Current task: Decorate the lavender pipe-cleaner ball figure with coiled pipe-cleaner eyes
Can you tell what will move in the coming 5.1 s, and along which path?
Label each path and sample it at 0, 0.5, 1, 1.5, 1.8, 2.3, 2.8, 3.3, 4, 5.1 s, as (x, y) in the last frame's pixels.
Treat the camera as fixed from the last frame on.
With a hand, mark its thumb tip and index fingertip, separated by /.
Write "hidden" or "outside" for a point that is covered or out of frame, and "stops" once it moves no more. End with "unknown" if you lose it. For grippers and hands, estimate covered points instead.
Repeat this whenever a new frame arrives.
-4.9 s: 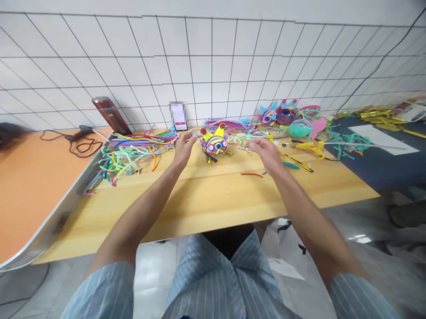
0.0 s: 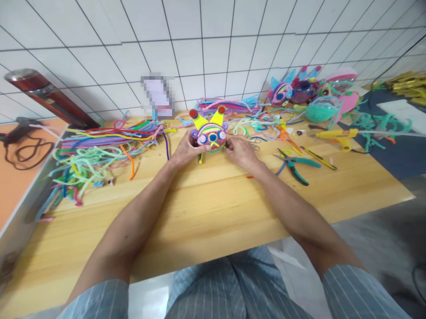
left hand: (212, 147)/(203, 133) (211, 147)/(201, 135) (211, 149)/(201, 134) (210, 154)/(200, 129) (209, 151)/(203, 131) (210, 154)/(207, 130) (192, 132)/(196, 126) (208, 156)/(202, 128) (207, 152)/(207, 134) (209, 150)/(206, 133)
right hand: (226, 149)/(224, 149) (225, 147)/(224, 136) (230, 136)/(231, 127) (219, 143)/(221, 134) (218, 143)/(220, 139) (219, 143)/(220, 138) (238, 128)/(239, 126) (221, 149)/(224, 136) (218, 150)/(220, 139) (218, 151)/(218, 136)

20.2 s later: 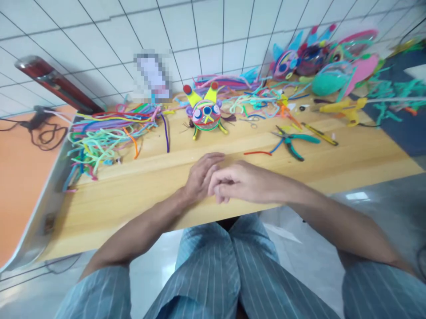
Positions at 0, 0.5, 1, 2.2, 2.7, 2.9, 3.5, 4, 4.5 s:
left hand: (218, 167)/(227, 161) (221, 168)/(228, 165) (233, 172)/(239, 161) (234, 165)/(232, 172) stops
right hand: (213, 190)/(210, 198) (223, 171)/(218, 176) (193, 188)/(193, 166) (276, 104)/(272, 105) (297, 110)/(296, 114) (293, 116)/(293, 119) (295, 104)/(293, 104) (250, 69)/(246, 71) (255, 71)/(252, 72)

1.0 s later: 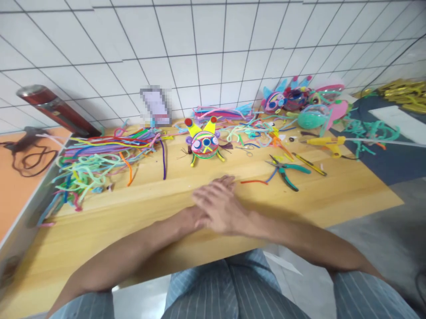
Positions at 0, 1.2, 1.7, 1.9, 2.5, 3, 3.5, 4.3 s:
left hand: (230, 201)/(235, 191) (231, 196)/(229, 203) stops
right hand: (190, 226)/(190, 200) (267, 137)/(263, 137) (285, 142)/(285, 145) (282, 147)/(282, 148) (284, 138)/(282, 137) (243, 106)/(239, 107) (247, 106)/(244, 106) (243, 109)/(244, 109)

